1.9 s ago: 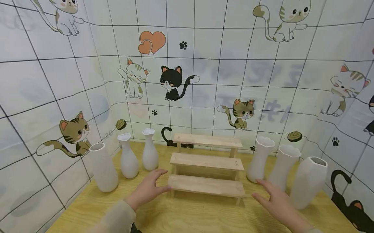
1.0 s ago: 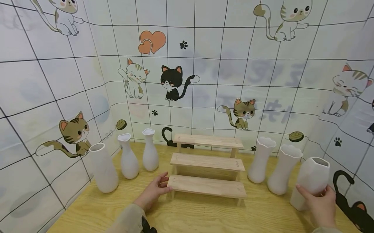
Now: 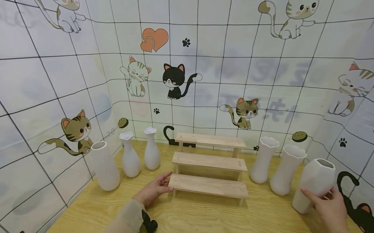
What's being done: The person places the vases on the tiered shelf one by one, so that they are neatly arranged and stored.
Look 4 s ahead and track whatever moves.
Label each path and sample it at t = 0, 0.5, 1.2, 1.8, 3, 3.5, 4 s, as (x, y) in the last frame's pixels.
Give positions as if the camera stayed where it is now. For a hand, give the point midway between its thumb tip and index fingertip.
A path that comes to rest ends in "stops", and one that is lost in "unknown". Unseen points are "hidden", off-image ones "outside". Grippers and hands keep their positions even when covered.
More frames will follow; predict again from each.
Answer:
white faceted vase: (314, 185) (313, 184) (294, 175) (274, 168) (248, 165) (242, 164) (236, 164)
right hand: (316, 185) (314, 183) (292, 174) (273, 170) (249, 164) (243, 165) (237, 163)

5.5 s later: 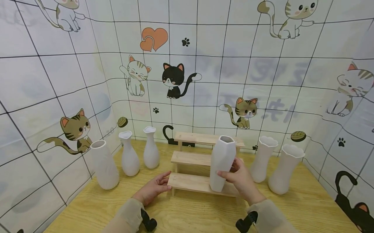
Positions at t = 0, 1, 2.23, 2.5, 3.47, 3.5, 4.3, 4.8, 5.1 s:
left hand: (173, 179) (173, 179) (173, 179) (173, 179) (170, 177) (170, 176) (117, 168) (106, 169) (108, 168)
right hand: (224, 163) (221, 164) (230, 167) (241, 172) (244, 186) stops

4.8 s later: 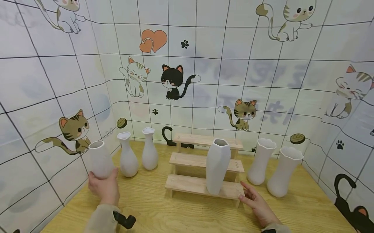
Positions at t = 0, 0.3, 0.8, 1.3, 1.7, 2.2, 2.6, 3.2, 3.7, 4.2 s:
white tapered vase with round mouth: (103, 165) (102, 165) (102, 165) (105, 166) (107, 168) (114, 170) (126, 166) (142, 159) (157, 157) (170, 158)
left hand: (104, 170) (106, 169) (107, 168) (110, 169) (113, 172) (119, 174) (130, 170) (147, 164) (162, 163) (174, 164)

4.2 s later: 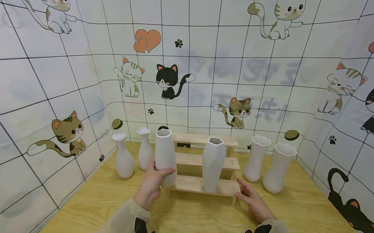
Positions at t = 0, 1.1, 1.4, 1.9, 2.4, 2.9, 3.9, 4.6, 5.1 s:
white tapered vase with round mouth: (165, 158) (181, 160) (184, 161) (187, 162) (189, 162) stops
left hand: (170, 163) (186, 165) (189, 165) (192, 166) (194, 166) (195, 166) (196, 166) (188, 171) (157, 167)

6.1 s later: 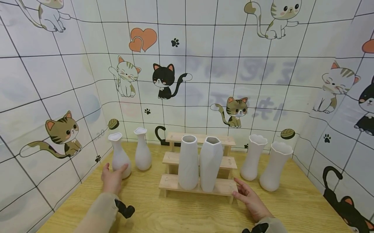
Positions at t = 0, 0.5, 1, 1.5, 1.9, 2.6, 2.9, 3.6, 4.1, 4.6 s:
white narrow-necked bulb vase: (120, 158) (120, 158) (120, 158) (121, 157) (122, 159) (125, 159) (129, 159) (141, 156) (150, 150) (153, 145)
left hand: (118, 163) (122, 161) (123, 161) (124, 160) (124, 163) (128, 164) (133, 164) (145, 159) (155, 155) (158, 150)

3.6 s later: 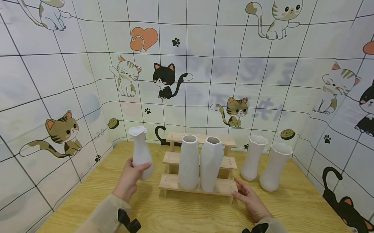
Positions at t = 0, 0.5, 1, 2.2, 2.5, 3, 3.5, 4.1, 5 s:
white narrow-necked bulb vase: (141, 155) (151, 149) (154, 145) (170, 139) (172, 139) (175, 139) (178, 138) stops
left hand: (145, 159) (156, 155) (158, 150) (174, 144) (176, 143) (179, 144) (182, 144) (184, 143) (172, 146)

